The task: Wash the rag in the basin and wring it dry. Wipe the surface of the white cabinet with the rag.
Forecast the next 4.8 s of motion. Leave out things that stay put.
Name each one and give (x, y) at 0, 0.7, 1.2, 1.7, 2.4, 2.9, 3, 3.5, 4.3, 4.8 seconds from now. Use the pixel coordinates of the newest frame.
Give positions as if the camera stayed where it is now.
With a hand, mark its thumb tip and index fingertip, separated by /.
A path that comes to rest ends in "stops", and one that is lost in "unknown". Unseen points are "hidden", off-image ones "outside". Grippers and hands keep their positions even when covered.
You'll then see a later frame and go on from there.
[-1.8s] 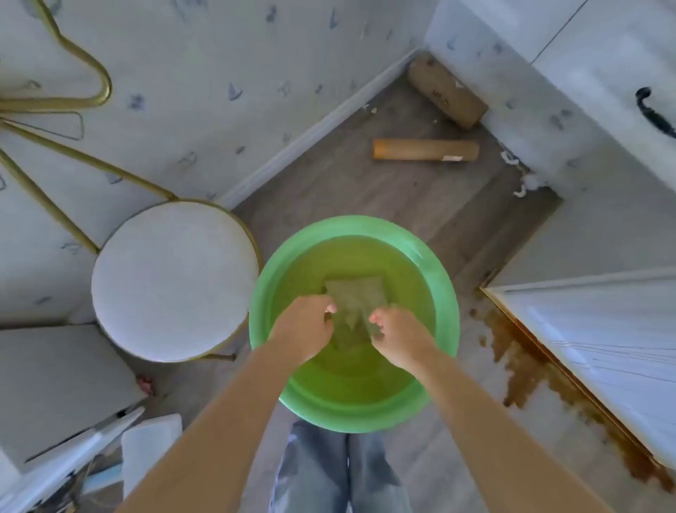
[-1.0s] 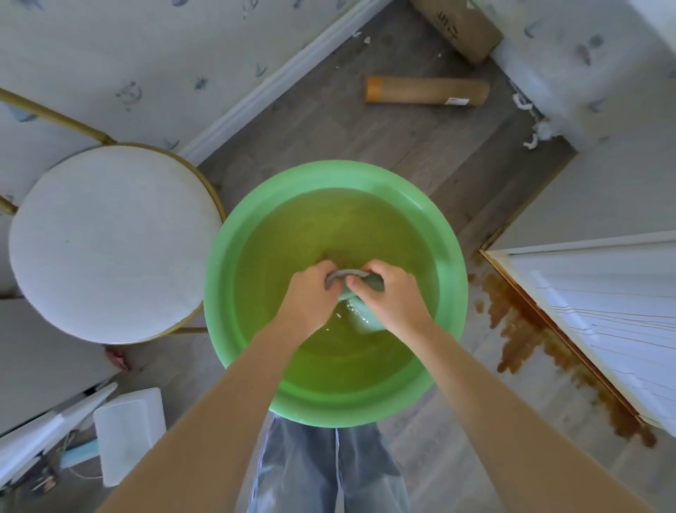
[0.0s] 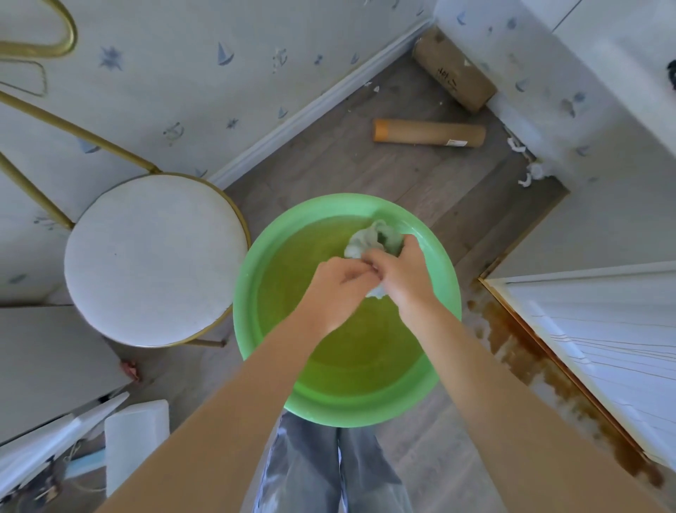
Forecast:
light green rag: (374, 245) (363, 279) (370, 291) (356, 289) hidden hidden hidden (372, 269) hidden hidden
left hand: (382, 278)/(386, 291) (345, 271)/(367, 268) (388, 259)/(392, 277) (381, 321)/(380, 309) (358, 312)/(364, 318) (348, 340)/(358, 345) (349, 340)/(358, 346) (400, 304)/(386, 277) unknown
right hand: (366, 250)/(376, 242) (375, 244)/(374, 250) (364, 250)/(355, 255) (352, 224)/(347, 257) (355, 262)/(367, 281) (361, 297)/(365, 305) (363, 300)/(365, 307) (375, 242)/(364, 262) unknown

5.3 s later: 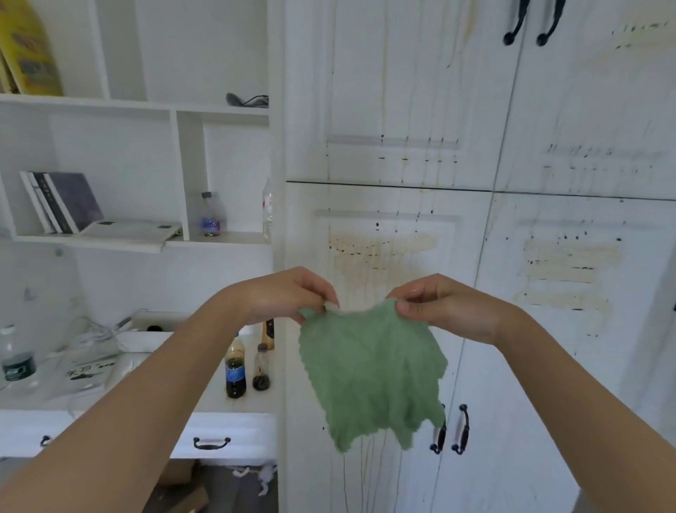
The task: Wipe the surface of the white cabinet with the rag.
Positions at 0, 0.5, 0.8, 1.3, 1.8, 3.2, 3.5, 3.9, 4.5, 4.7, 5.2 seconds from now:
light green rag: (372, 372) (355, 335) (377, 305) (370, 303) (377, 306) (400, 296) (407, 303) (410, 303) (412, 306) (415, 295) (396, 290)
left hand: (322, 310)/(338, 319) (363, 264)/(374, 264) (377, 262)/(382, 253) (376, 240)/(385, 242) (369, 224)/(390, 227) (396, 246)/(410, 252) (400, 236)/(419, 238) (399, 254)/(419, 248) (395, 261)/(411, 267) (379, 239)/(408, 247) (377, 268)/(385, 270)
right hand: (392, 309)/(378, 320) (369, 260)/(362, 265) (367, 240)/(366, 250) (386, 252)/(394, 246) (388, 230)/(401, 232) (437, 224)/(428, 224) (424, 214)/(438, 235) (412, 227)/(431, 253) (406, 202)/(436, 242) (481, 193)/(435, 236) (408, 250)/(419, 235)

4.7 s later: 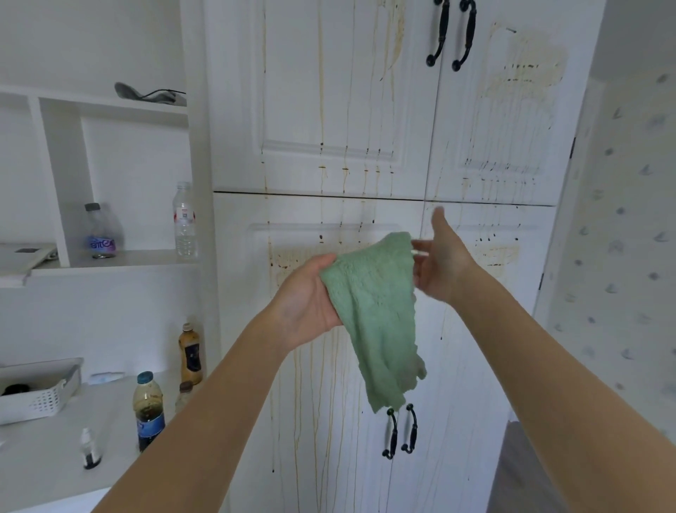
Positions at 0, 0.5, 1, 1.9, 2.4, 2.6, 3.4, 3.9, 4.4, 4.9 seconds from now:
light green rag: (380, 312) (358, 308) (363, 278) (379, 148) (388, 93) (325, 63) outside outside outside (265, 1)
left hand: (339, 256)/(371, 262) (339, 287)/(342, 287) (341, 267)/(341, 259) (371, 109)/(371, 106) (342, 38)/(335, 22) (280, 18)/outside (260, 1)/outside outside (214, 16)/outside (225, 55)/(211, 12)
right hand: (433, 204)/(390, 248) (366, 264)/(373, 247) (380, 237)/(375, 229) (408, 121)/(404, 117) (369, 82)/(400, 56) (298, 59)/(322, 17) outside outside outside (241, 1)/outside

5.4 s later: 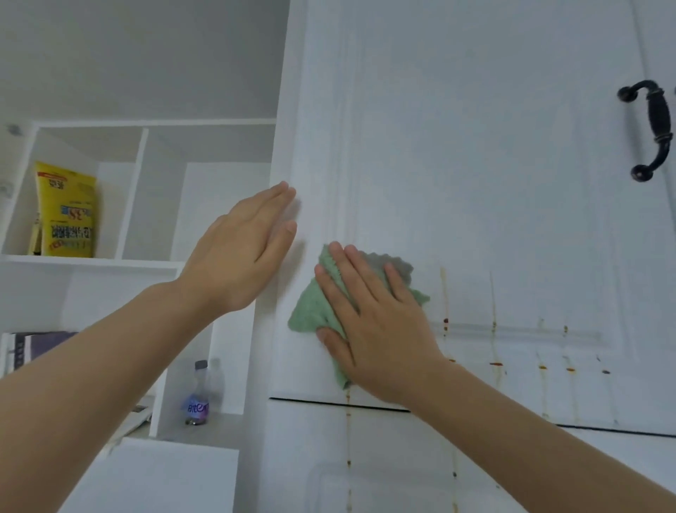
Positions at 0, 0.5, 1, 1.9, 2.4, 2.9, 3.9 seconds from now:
light green rag: (351, 305) (350, 275) (541, 172) (590, 317) (390, 292) (523, 301) (534, 301)
left hand: (290, 220)/(292, 183) (295, 234)/(291, 197) (402, 212)/(393, 179) (408, 254)/(398, 215) (354, 250)/(348, 217) (356, 263)/(359, 228) (430, 283)/(426, 247)
right hand: (322, 321)/(328, 268) (321, 286)/(329, 238) (518, 166)/(547, 119) (554, 325)/(578, 267) (360, 318)/(363, 258) (485, 328)/(486, 256) (503, 333)/(509, 260)

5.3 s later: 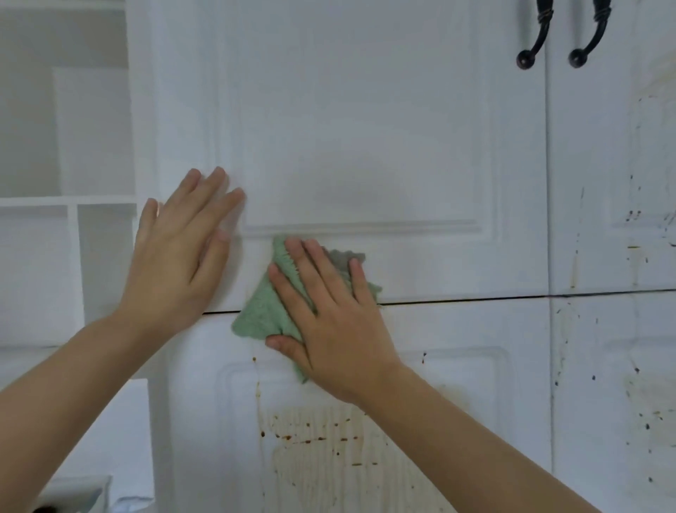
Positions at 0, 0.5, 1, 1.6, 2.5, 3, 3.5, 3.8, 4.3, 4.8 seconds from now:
light green rag: (300, 301) (401, 295) (237, 286) (249, 293) (361, 327) (489, 322) (282, 321) (216, 346) (397, 383) (361, 389)
left hand: (222, 224)/(238, 185) (227, 236)/(244, 200) (174, 242)/(192, 206) (191, 256)/(205, 216) (339, 259)/(352, 220) (329, 261)/(346, 220) (205, 259)/(226, 219) (150, 283)/(179, 239) (277, 295)/(293, 255) (291, 297)/(304, 254)
right hand: (269, 329)/(279, 262) (371, 311)/(387, 250) (190, 311)/(202, 248) (201, 318)/(209, 257) (327, 341)/(341, 283) (463, 321)/(497, 278) (252, 338)/(266, 287) (193, 372)/(197, 315) (375, 409)/(362, 353) (331, 417)/(332, 359)

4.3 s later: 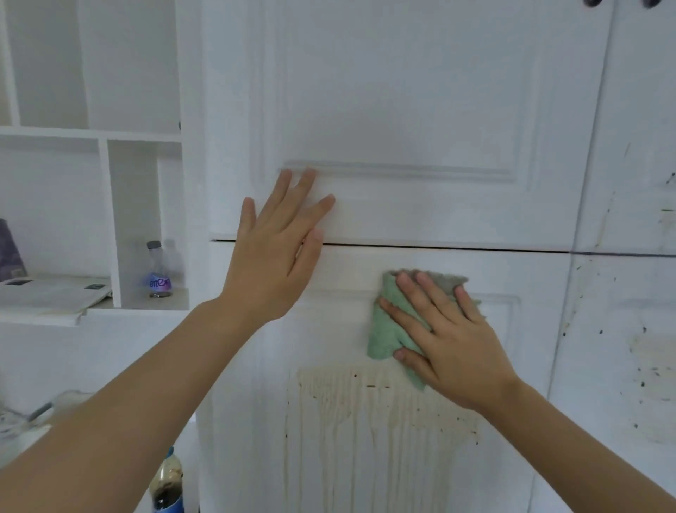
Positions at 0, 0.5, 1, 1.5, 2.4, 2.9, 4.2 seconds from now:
light green rag: (416, 319) (382, 322) (456, 326) (375, 327) (301, 306) (293, 404) (375, 425)
left hand: (316, 225)/(331, 191) (329, 228)/(340, 192) (344, 240)/(351, 206) (330, 278)/(344, 235) (231, 305)/(239, 258) (221, 320)/(227, 276) (331, 343)/(336, 294)
right hand: (394, 340)/(385, 291) (354, 343)/(357, 295) (429, 345)/(432, 294) (348, 352)/(356, 299) (280, 321)/(277, 273) (277, 433)/(263, 385) (359, 446)/(345, 402)

